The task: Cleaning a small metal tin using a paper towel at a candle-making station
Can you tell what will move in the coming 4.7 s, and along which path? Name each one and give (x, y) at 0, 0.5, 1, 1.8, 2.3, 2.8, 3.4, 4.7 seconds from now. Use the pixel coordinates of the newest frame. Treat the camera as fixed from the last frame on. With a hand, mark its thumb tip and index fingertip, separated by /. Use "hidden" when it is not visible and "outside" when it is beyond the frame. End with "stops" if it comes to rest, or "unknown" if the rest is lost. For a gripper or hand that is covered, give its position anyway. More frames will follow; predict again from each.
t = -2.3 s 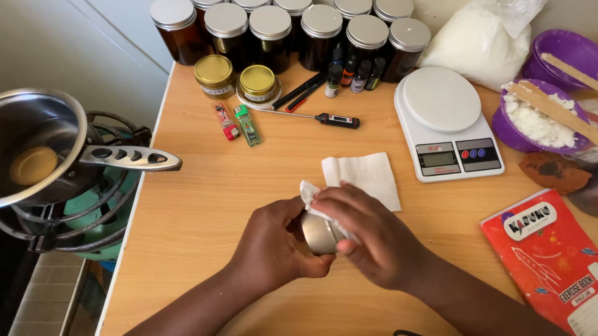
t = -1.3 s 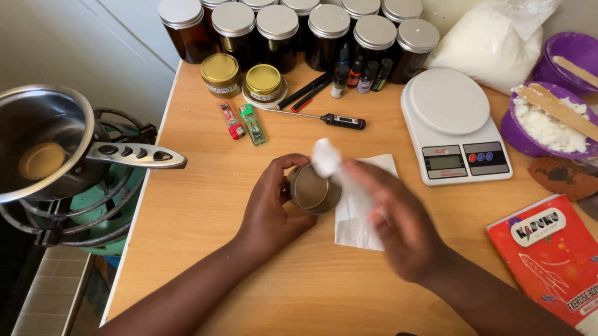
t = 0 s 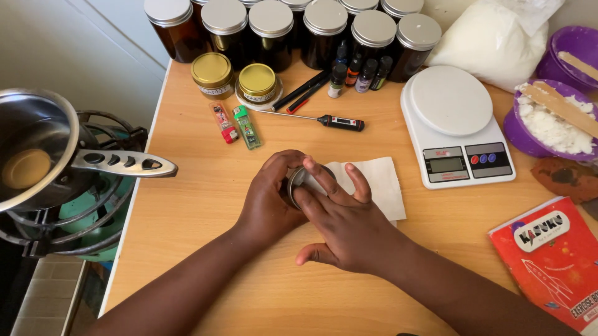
small round metal tin: (305, 186) (305, 182) (308, 183) (308, 184) (295, 178) (296, 176) (303, 170) (313, 190)
crumpled white paper towel: (311, 183) (306, 183) (308, 184) (300, 198) (320, 182) (346, 174) (310, 189) (300, 198)
left hand: (320, 204)/(310, 165) (317, 202)/(309, 161) (315, 207)/(306, 163) (316, 197)/(303, 161) (307, 194)/(290, 155) (301, 196)/(284, 154) (310, 199)/(300, 162) (318, 209)/(305, 167)
right hand: (288, 263)/(302, 193) (280, 267)/(316, 200) (293, 263)/(295, 195) (301, 239)/(298, 199) (327, 192)/(317, 185) (346, 176)/(354, 171) (319, 219)/(315, 224) (320, 240)/(311, 221)

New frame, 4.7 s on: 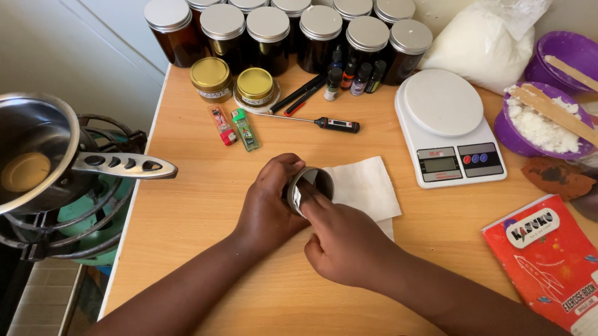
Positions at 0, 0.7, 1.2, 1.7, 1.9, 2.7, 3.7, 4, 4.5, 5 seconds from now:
small round metal tin: (310, 189) (304, 188) (308, 190) (309, 191) (309, 190) (300, 194) (309, 201) (300, 193) (294, 176) (290, 183)
crumpled white paper towel: (298, 197) (310, 190) (315, 195) (314, 208) (312, 204) (313, 214) (317, 189) (321, 186) (357, 139) (346, 165)
left hand: (315, 208)/(302, 167) (312, 196)/(299, 167) (314, 201)/(302, 165) (304, 200)/(305, 167) (298, 184)/(302, 175) (307, 195)/(298, 169) (318, 219)/(305, 176) (317, 202)/(298, 167) (319, 198)/(289, 153) (329, 209)/(282, 137)
right hand: (318, 239)/(309, 220) (329, 231)/(292, 191) (338, 218)/(310, 192) (322, 244)/(322, 233) (333, 250)/(301, 204) (332, 236)/(292, 207) (333, 233)/(301, 207) (332, 226)/(302, 186) (372, 139)/(373, 149) (364, 148)/(354, 150)

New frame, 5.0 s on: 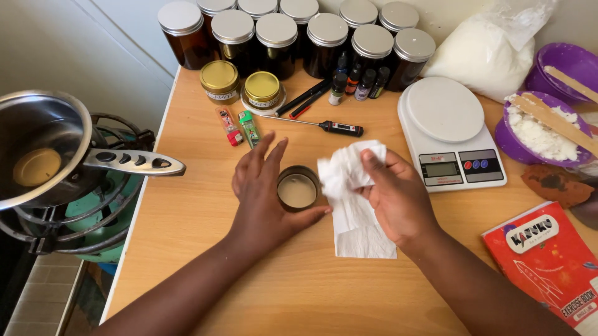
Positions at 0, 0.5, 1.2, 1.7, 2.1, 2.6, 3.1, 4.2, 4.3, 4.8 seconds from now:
small round metal tin: (298, 189) (298, 189) (298, 189) (298, 189) (297, 187) (313, 158) (321, 186) hidden hidden (328, 189)
crumpled white paper towel: (348, 168) (326, 222) (326, 201) (311, 189) (343, 161) (304, 184) (313, 157) (310, 179) (309, 182) (312, 165)
left hand: (330, 210)/(286, 139) (329, 223)/(310, 225) (321, 205)/(330, 198) (291, 182)/(322, 171) (300, 211)/(296, 207) (302, 190)/(302, 184) (305, 199)/(305, 195) (308, 196)/(310, 192) (306, 191)/(310, 191) (306, 198)/(308, 207)
right hand: (365, 151)/(355, 153) (329, 197)/(334, 195) (342, 185)/(336, 177) (329, 205)/(314, 190) (354, 166)/(351, 147) (310, 222)/(295, 197) (337, 194)/(320, 149) (308, 214)/(298, 193) (306, 211)/(298, 194) (313, 219)/(326, 156)

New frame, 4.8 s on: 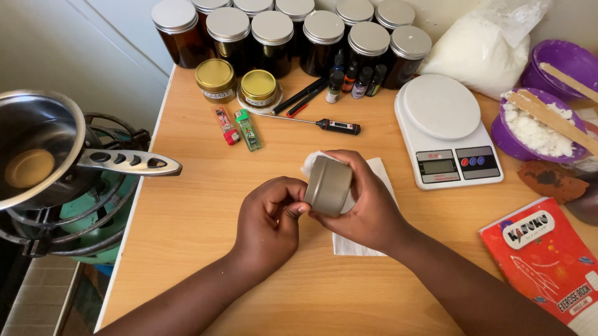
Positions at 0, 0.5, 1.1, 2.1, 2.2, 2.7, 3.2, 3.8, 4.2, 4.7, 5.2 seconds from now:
small round metal tin: (329, 186) (335, 180) hidden (313, 175) (313, 176) (295, 159) (295, 167) (295, 167) (297, 171) (312, 201) (307, 197)
crumpled white paper towel: (312, 162) (321, 155) (304, 184) (324, 158) (326, 156) (343, 161) (330, 170) (332, 178) (340, 170) (316, 194) (302, 197)
left hand: (306, 196)/(308, 205) (304, 203)/(321, 188) (306, 200)/(308, 199) (297, 201)/(310, 198) (295, 204)/(312, 200) (298, 198)/(310, 176) (346, 256)/(343, 187) (347, 244)/(341, 230) (305, 200)/(285, 141) (313, 217)/(323, 172) (317, 213)/(317, 169)
right hand: (313, 216)/(326, 154) (323, 217)/(324, 165) (305, 211)/(291, 192) (327, 188)/(316, 173) (327, 187)/(316, 162) (348, 168)/(347, 148) (347, 172)/(332, 156) (340, 180)/(336, 169) (342, 169)/(344, 146) (326, 194)/(320, 197) (294, 250)/(312, 217)

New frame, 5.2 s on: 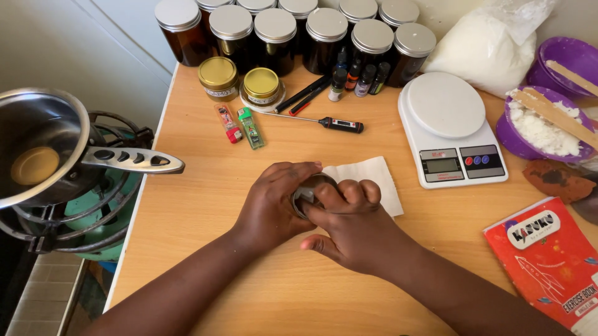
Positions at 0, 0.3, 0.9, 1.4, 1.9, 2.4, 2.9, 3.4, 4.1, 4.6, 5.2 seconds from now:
small round metal tin: (311, 195) (311, 195) (311, 196) (312, 187) (306, 185) (313, 183) (313, 183) (313, 192) (312, 182) (317, 188) (303, 181)
crumpled white paper towel: (306, 195) (315, 187) (316, 181) (304, 183) (302, 185) hidden hidden hidden (299, 179) (305, 191) (311, 203)
left hand: (321, 212)/(321, 168) (322, 211)/(321, 169) (309, 210)/(319, 166) (322, 203)/(311, 161) (312, 194)/(312, 154) (320, 189)/(312, 154) (312, 188)/(315, 154) (320, 197)/(316, 166) (321, 195)/(309, 157) (320, 195)/(314, 161) (310, 192)/(304, 152)
right hand: (297, 249)/(315, 216) (288, 251)/(323, 183) (289, 243)/(321, 181) (320, 219)/(303, 192) (304, 224)/(315, 185) (365, 155)/(294, 159) (333, 203)/(294, 202) (302, 227)/(313, 208) (324, 217)/(293, 191) (295, 230)/(310, 192) (313, 222)/(294, 197)

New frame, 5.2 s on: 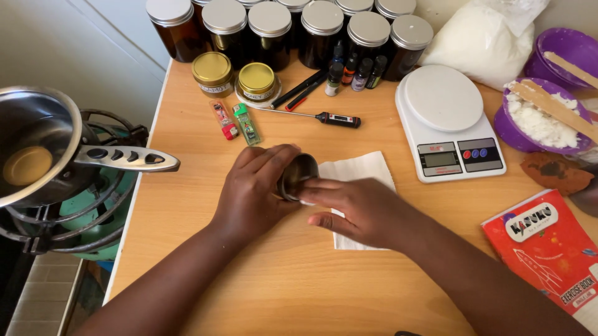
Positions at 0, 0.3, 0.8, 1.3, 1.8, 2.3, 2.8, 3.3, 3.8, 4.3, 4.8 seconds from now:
small round metal tin: (298, 177) (297, 181) (312, 187) (317, 192) (319, 173) (295, 153) (286, 137) (303, 144) (302, 152) stops
crumpled white paper towel: (306, 200) (303, 186) (335, 176) (317, 189) (320, 193) (352, 142) (345, 149) (372, 128) (371, 130) (368, 133) (365, 136)
digital probe thermometer: (325, 118) (325, 118) (325, 118) (325, 118) (325, 118) (325, 118) (325, 118) (325, 118) (324, 119) (291, 94) (37, 186)
left hand: (305, 189)/(299, 148) (304, 200)/(302, 152) (316, 176)/(330, 153) (320, 206)/(319, 156) (317, 193)/(322, 150) (311, 176)/(265, 115) (285, 160)/(283, 147) (294, 163)/(287, 143) (290, 171)/(292, 151) (162, 209)/(158, 194) (84, 189)/(104, 176)
right hand: (309, 219)/(290, 194) (339, 190)/(308, 178) (352, 170)/(341, 163) (323, 195)/(312, 173) (319, 200)/(308, 190) (357, 150)/(353, 145) (349, 158)/(344, 150) (360, 146)/(367, 125) (337, 132)/(338, 116) (308, 117)/(303, 97) (200, 248)/(195, 181)

